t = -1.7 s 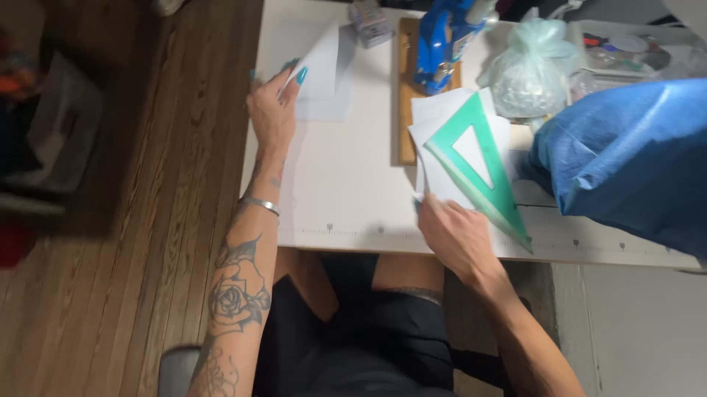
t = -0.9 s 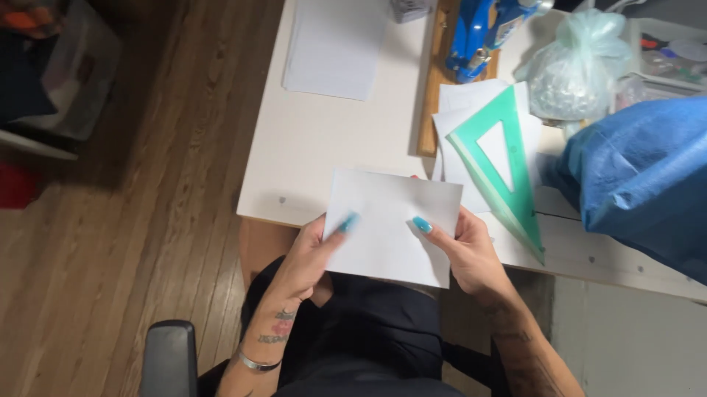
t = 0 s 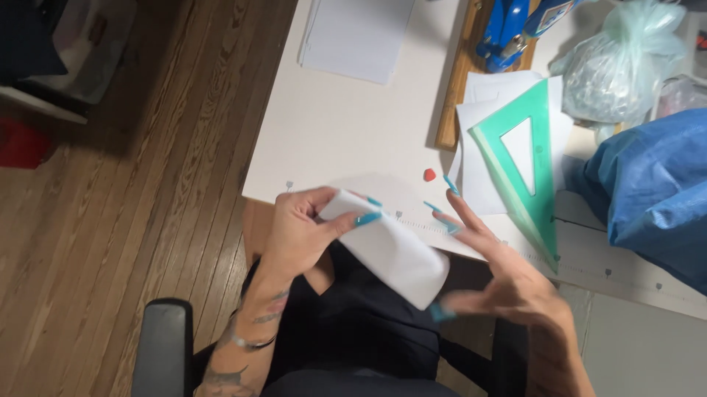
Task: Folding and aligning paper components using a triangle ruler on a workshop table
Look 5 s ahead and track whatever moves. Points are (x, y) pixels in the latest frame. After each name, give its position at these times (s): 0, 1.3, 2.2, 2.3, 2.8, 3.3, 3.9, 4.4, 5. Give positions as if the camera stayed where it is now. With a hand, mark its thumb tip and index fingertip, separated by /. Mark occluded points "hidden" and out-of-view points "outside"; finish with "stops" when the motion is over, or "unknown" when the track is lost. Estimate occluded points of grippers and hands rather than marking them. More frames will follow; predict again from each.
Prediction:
small white paper sheet: (387, 249) (393, 270) (389, 270) (388, 270) (388, 267) (369, 263) (289, 290) (284, 306) (293, 305)
small red chalk piece: (430, 174) (430, 174) (430, 174) (430, 174) (430, 174) (430, 174) (405, 205) (377, 239) (389, 218)
left hand: (368, 218)/(368, 202) (409, 244)/(408, 231) (402, 244)/(402, 230) (401, 244)/(401, 230) (400, 244)/(401, 228) (372, 233)/(370, 220) (316, 225)/(312, 216) (330, 240)/(331, 230) (336, 245)/(337, 233)
right hand: (445, 310)/(452, 230) (428, 233)/(423, 229) (424, 233)/(423, 226) (424, 237)/(423, 230) (419, 242)/(418, 231) (421, 232)/(413, 213) (404, 191)/(411, 195) (375, 241)/(380, 236) (393, 220)/(393, 219)

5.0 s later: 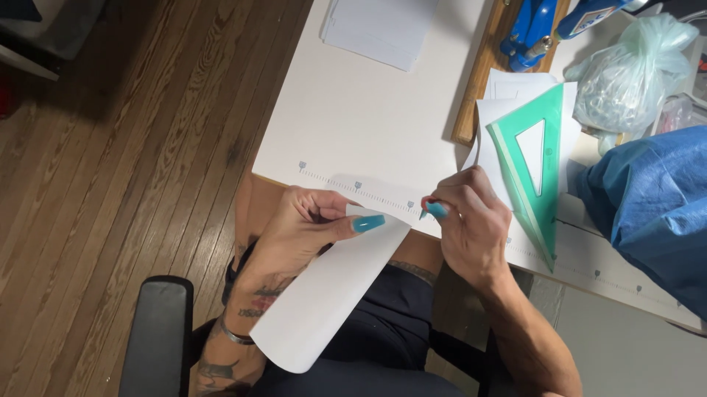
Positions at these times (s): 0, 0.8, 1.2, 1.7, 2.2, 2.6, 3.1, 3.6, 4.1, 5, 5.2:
small white paper sheet: (329, 289) (411, 112) (408, 140) (397, 129) (383, 134) (361, 123) (351, 133) (351, 133) (318, 136) (343, 105) (343, 105)
green triangle ruler: (534, 161) (534, 161) (534, 161) (534, 161) (542, 154) (545, 180) (415, 255) (454, 257) (416, 221) (382, 210) (378, 208)
small red chalk piece: (426, 205) (506, 191) (510, 186) (605, 235) (582, 240) (559, 245) (523, 254) hidden hidden hidden hidden
left hand: (370, 229)/(369, 217) (352, 145)/(335, 118) (394, 187)/(405, 160) (364, 165)/(385, 147) (361, 184)/(364, 147) (340, 164)/(346, 130) (344, 254)/(358, 261) (335, 226)/(352, 200) (271, 114)/(271, 94) (360, 243)/(362, 206) (358, 235)/(360, 202)
right hand: (436, 207)/(429, 207) (524, 190)/(492, 198) (523, 185)/(495, 192) (601, 236)/(603, 242) (593, 201)/(596, 210) (624, 235)/(613, 241) (541, 255)/(527, 250) (597, 218)/(574, 221) (522, 189)/(521, 196) (470, 178)/(474, 184) (474, 177)/(471, 187)

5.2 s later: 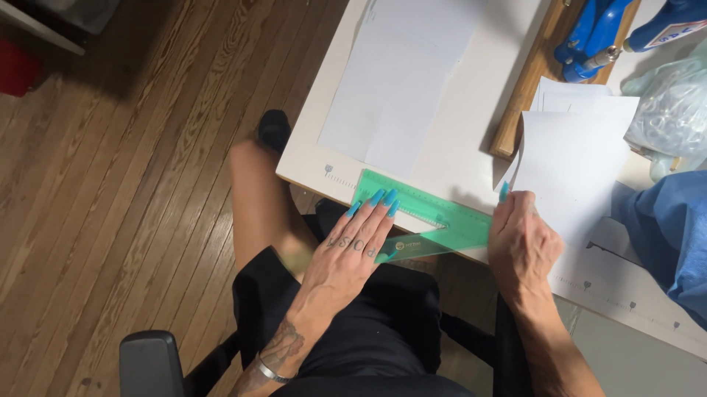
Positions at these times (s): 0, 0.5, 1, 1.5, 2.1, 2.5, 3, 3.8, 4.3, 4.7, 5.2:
green triangle ruler: (409, 218) (406, 213) (403, 211) (399, 208) (395, 209) (391, 211) stops
small red chalk piece: hidden (490, 203) (416, 152) (385, 159) (377, 164) hidden hidden (391, 160) (405, 150) (378, 163) hidden
left hand: (388, 248)/(394, 214) (384, 248)/(390, 211) (385, 246)/(389, 206) (380, 244)/(385, 205) (377, 243)/(381, 205) stops
right hand: (517, 194)/(511, 203) (498, 201)/(491, 215) (421, 146)/(423, 165) (387, 153)/(404, 166) (378, 155)/(407, 175) (376, 156)/(405, 175) (376, 158)/(406, 177) (398, 153)/(392, 159) (408, 151)/(403, 149) (381, 157)/(390, 168) (373, 162)/(391, 169)

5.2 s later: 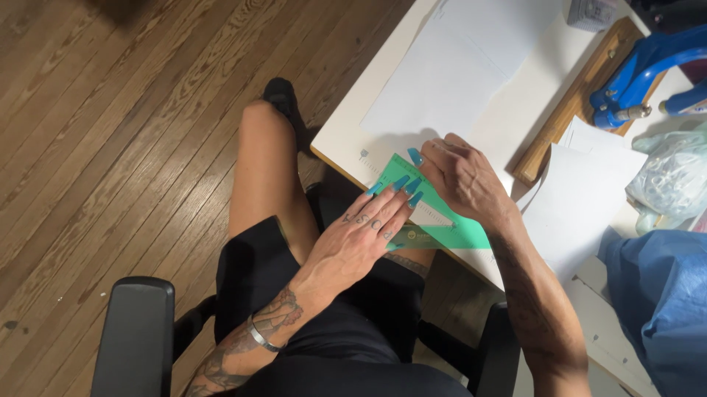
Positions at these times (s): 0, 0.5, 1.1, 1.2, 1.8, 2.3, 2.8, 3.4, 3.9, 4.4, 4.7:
small red chalk piece: hidden hidden hidden hidden hidden hidden (426, 156) (442, 151) (429, 145) stops
right hand: (417, 158)/(431, 170) (414, 161)/(429, 170) (419, 162)/(430, 168) (417, 161)/(431, 169) (420, 160)/(431, 169) (419, 158)/(433, 171) (430, 151)/(442, 169) (452, 145)/(454, 167) (437, 138)/(442, 157) (433, 138)/(440, 159) (431, 138)/(443, 157)

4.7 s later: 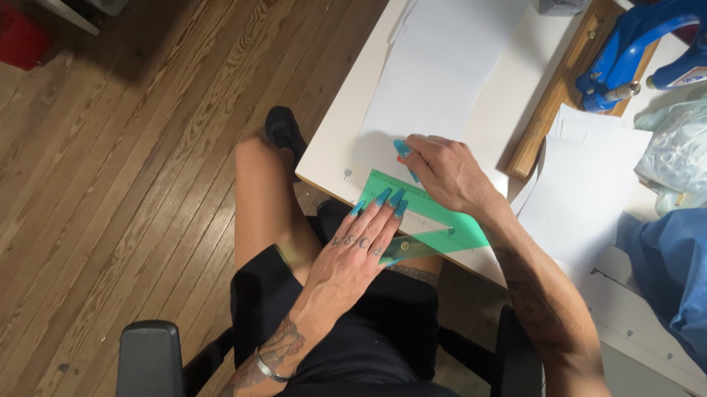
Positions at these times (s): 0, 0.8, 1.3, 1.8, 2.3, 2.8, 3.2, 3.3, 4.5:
small red chalk piece: (400, 159) (401, 160) (395, 155) (392, 157) (401, 147) (408, 149) (405, 151) (408, 146) (391, 165)
right hand: (403, 151)/(419, 168) (404, 152)/(418, 166) (396, 144)/(404, 165) (394, 145)/(400, 166) (408, 140)/(411, 164) (415, 143)/(418, 165) (413, 141)/(417, 167) (414, 141)/(418, 164) (394, 154)/(406, 167)

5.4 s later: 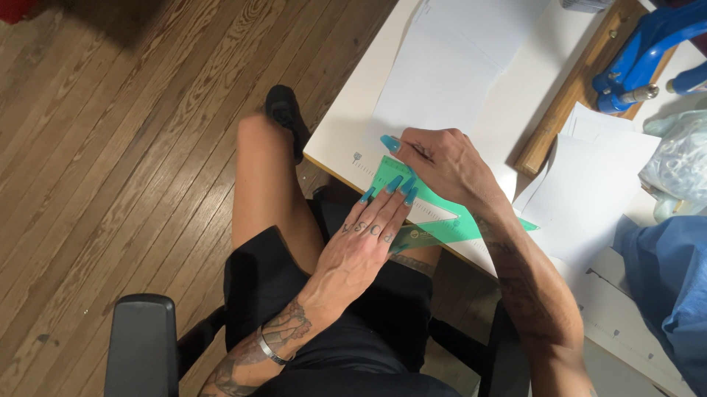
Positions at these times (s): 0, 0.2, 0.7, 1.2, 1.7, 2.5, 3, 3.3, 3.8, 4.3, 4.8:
small white paper sheet: (423, 108) (423, 108) (423, 108) (423, 108) (423, 108) (423, 108) (423, 108) (420, 120) (400, 133) stops
green triangle ruler: (421, 211) (419, 211) (415, 210) (415, 211) (417, 211) (419, 210) (431, 236) (498, 242) (489, 273) (481, 255) (481, 238)
small red chalk piece: (394, 152) (390, 155) (388, 154) (389, 154) (388, 155) (399, 141) (475, 201) (519, 235) (589, 291) (573, 260) (563, 233)
left hand: (400, 237)/(409, 201) (398, 234)/(407, 200) (393, 235)/(405, 200) (390, 234)/(405, 201) (392, 234)/(406, 200) (395, 233)/(408, 201) (410, 261)/(439, 248) (394, 154)/(426, 116) (401, 179)/(439, 145) (413, 184)/(436, 144) (425, 205)/(426, 160)
right hand: (399, 144)/(415, 165) (395, 149)/(415, 167) (392, 145)/(418, 165) (393, 145)/(414, 167) (393, 147)/(414, 169) (405, 139)/(416, 159) (518, 203)/(521, 210) (604, 268)/(605, 276) (586, 294)/(588, 299) (570, 263)/(574, 270) (558, 238)/(563, 241)

